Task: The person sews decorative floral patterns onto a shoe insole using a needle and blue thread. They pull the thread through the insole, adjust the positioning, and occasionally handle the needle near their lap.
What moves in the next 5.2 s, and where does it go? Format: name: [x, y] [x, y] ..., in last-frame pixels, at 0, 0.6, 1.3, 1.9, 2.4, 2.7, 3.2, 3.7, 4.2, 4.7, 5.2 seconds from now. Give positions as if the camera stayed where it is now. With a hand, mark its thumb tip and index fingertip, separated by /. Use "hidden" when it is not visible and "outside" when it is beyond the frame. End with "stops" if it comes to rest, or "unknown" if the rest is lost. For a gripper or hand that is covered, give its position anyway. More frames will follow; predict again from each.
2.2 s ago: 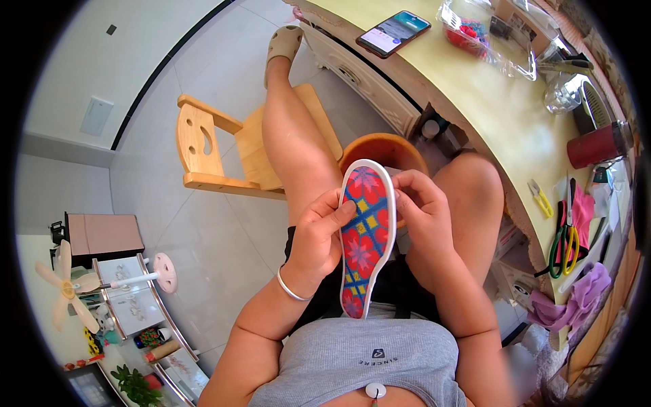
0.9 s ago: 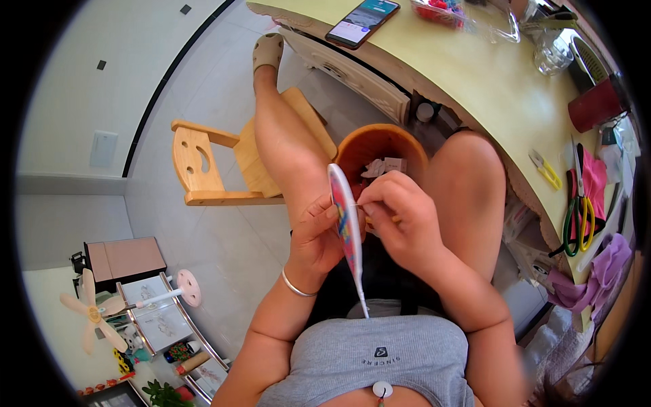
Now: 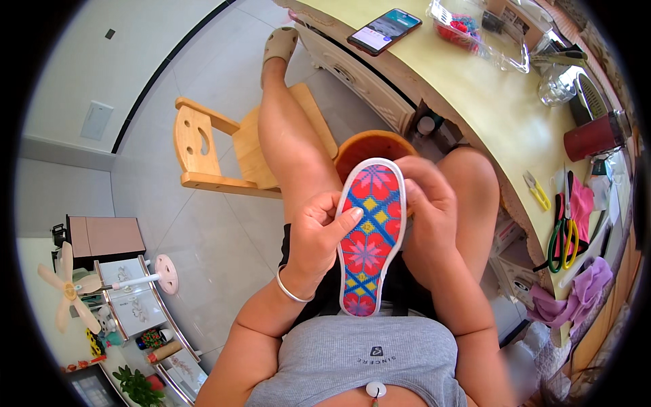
floral embroidered insole: [369, 234] [329, 217] [355, 234] [357, 234] [358, 234] [359, 234] [360, 236] [359, 227] [379, 244] [292, 223] [310, 243]
needle with blue thread: [391, 203] [411, 202] [377, 201] [364, 205] [365, 206] [367, 206] [369, 208] [370, 211] [395, 270] [428, 172] [347, 207]
left hand: [358, 208]/[361, 207] [316, 192]/[310, 201] [341, 209]/[337, 216] [344, 211]/[340, 216] unknown
right hand: [400, 185]/[396, 170] [520, 191]/[513, 188] [390, 209]/[392, 201] [376, 216]/[377, 205] [377, 215]/[378, 206] [379, 219]/[379, 209] [380, 221]/[380, 210] [377, 221]/[379, 213] [390, 209]/[381, 206] [547, 165]/[546, 154] [376, 207]/[377, 200]

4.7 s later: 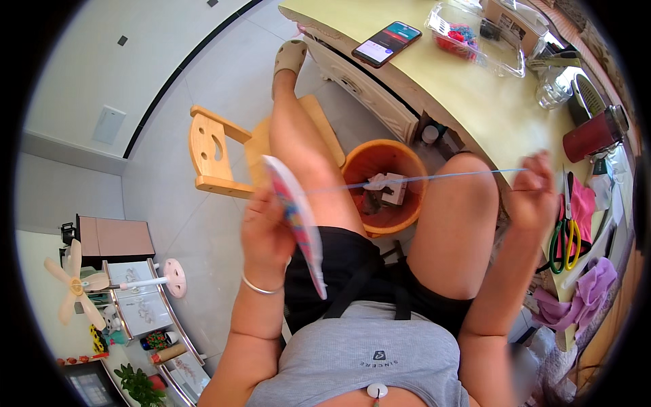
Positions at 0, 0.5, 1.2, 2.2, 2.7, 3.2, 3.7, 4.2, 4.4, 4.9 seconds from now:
floral embroidered insole: [298, 222] [314, 241] [311, 242] [354, 234] [367, 237] [361, 234] [356, 234] [320, 212] [342, 222] [351, 229]
needle with blue thread: [427, 177] [348, 206] [338, 210] hidden hidden hidden hidden [451, 180] [397, 185] [357, 200]
left hand: [274, 199]/[287, 192] [320, 203]/[324, 220] [325, 205]/[330, 219] [341, 203]/[355, 201] [358, 205]/[362, 207] [348, 203]/[349, 207] [348, 204]/[342, 211] [301, 186]/[298, 198] [325, 195]/[321, 207] [339, 205]/[334, 214]
right hand: [542, 165]/[541, 155] [374, 206]/[374, 199] [355, 224]/[358, 208] [371, 204]/[372, 196] [376, 209]/[370, 191] [387, 187]/[382, 177] [392, 232]/[388, 226] [594, 189]/[594, 181] [436, 185]/[438, 176] [370, 212]/[369, 203]

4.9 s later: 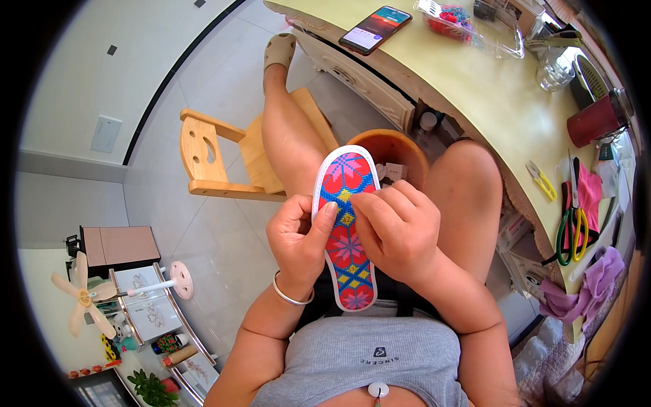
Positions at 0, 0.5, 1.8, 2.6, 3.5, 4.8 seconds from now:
floral embroidered insole: [346, 228] [347, 220] [253, 229] [303, 243] [355, 236] [322, 217]
needle with blue thread: [350, 198] [351, 205] [425, 167] [326, 213] hidden [405, 183]
left hand: [331, 203]/[327, 212] [339, 209]/[329, 218] [229, 189]/[238, 199] [310, 201]/[320, 217] [339, 207]/[346, 203] [307, 194]/[301, 202]
right hand: [364, 209]/[363, 201] [364, 211]/[362, 205] [564, 153]/[562, 145] [339, 219]/[341, 214] [361, 198]/[353, 190] [511, 170]/[497, 157]

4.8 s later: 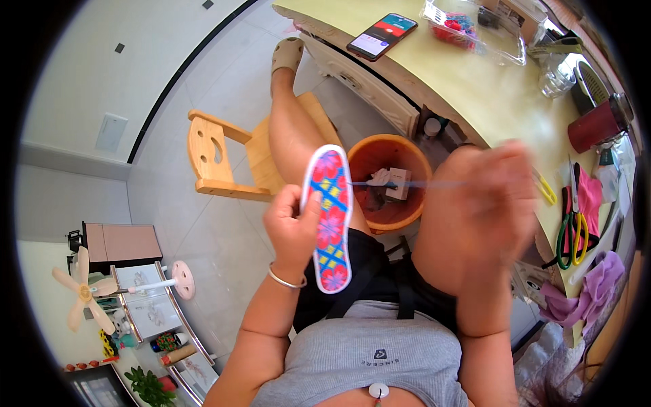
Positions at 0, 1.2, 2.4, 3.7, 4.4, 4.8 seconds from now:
floral embroidered insole: [330, 217] [353, 228] [359, 218] [311, 237] [321, 241] [363, 234]
needle with blue thread: [412, 184] [355, 202] [356, 208] [368, 174] [339, 209] [370, 199]
left hand: [315, 194]/[309, 201] [343, 206]/[337, 212] [346, 212]/[339, 216] [314, 202]/[318, 216] [329, 209]/[345, 213] [342, 205]/[349, 203]
right hand: [514, 173]/[501, 160] [369, 209]/[369, 202] [368, 213]/[377, 202] [399, 180]/[399, 176] [352, 219]/[355, 209] [364, 203]/[360, 191]

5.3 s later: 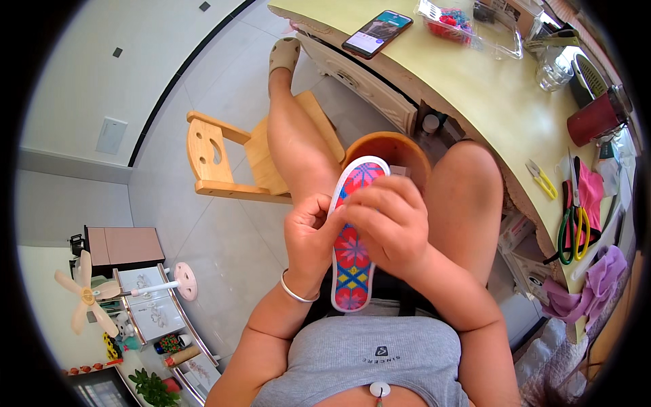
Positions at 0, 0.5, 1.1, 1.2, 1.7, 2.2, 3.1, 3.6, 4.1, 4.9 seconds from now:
floral embroidered insole: [352, 236] [324, 224] [345, 231] [346, 231] [349, 230] [350, 215] [368, 238] [281, 236] [308, 242] [342, 235]
needle with blue thread: [399, 185] [432, 174] [348, 195] [349, 195] [347, 205] [391, 213] [411, 181] [419, 168] [330, 206] [362, 203]
left hand: [342, 203]/[339, 210] [305, 194]/[303, 204] [330, 204]/[327, 213] [330, 205]/[327, 214] [342, 213]/[333, 220] [325, 203]/[327, 202] [347, 220]/[350, 214] [276, 197]/[283, 207] [314, 199]/[319, 220] [332, 205]/[342, 207]
right hand: [355, 219]/[351, 211] [544, 148]/[542, 131] [363, 205]/[361, 198] [363, 204]/[361, 198] [360, 212]/[359, 206] [389, 187]/[389, 180] [382, 187]/[372, 189] [536, 148]/[532, 138] [352, 207]/[346, 203] [357, 205]/[354, 199]

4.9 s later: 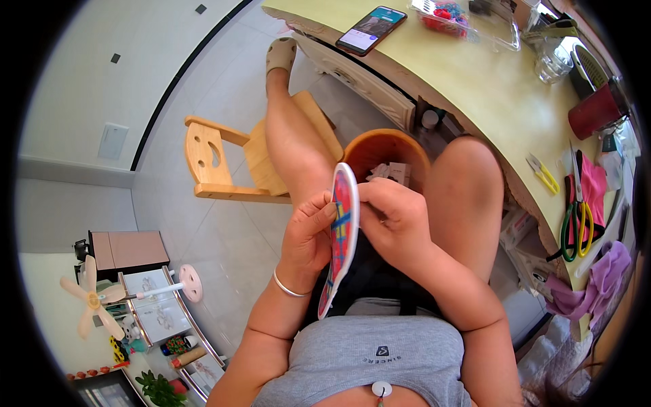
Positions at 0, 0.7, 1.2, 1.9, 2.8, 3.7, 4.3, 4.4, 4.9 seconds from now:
floral embroidered insole: [341, 234] [353, 236] [302, 220] [346, 233] [347, 227] [373, 245] [310, 238] [314, 239] [315, 241]
needle with blue thread: [360, 202] [348, 193] [452, 164] [351, 195] [350, 201] [375, 197] [368, 188] [346, 195] [331, 207]
left hand: [330, 204]/[340, 207] [339, 205]/[338, 208] [287, 189]/[287, 195] [332, 205]/[330, 212] [340, 213]/[335, 215] [347, 226]/[349, 222] [304, 196]/[312, 211] [315, 197]/[324, 212] [319, 198]/[328, 213]
right hand: [355, 204]/[351, 199] [367, 204]/[362, 192] [593, 164]/[591, 150] [363, 207]/[363, 200] [361, 211]/[364, 207] [392, 168]/[388, 171] [414, 169]/[413, 159] [371, 193]/[370, 187] [346, 207]/[341, 204]

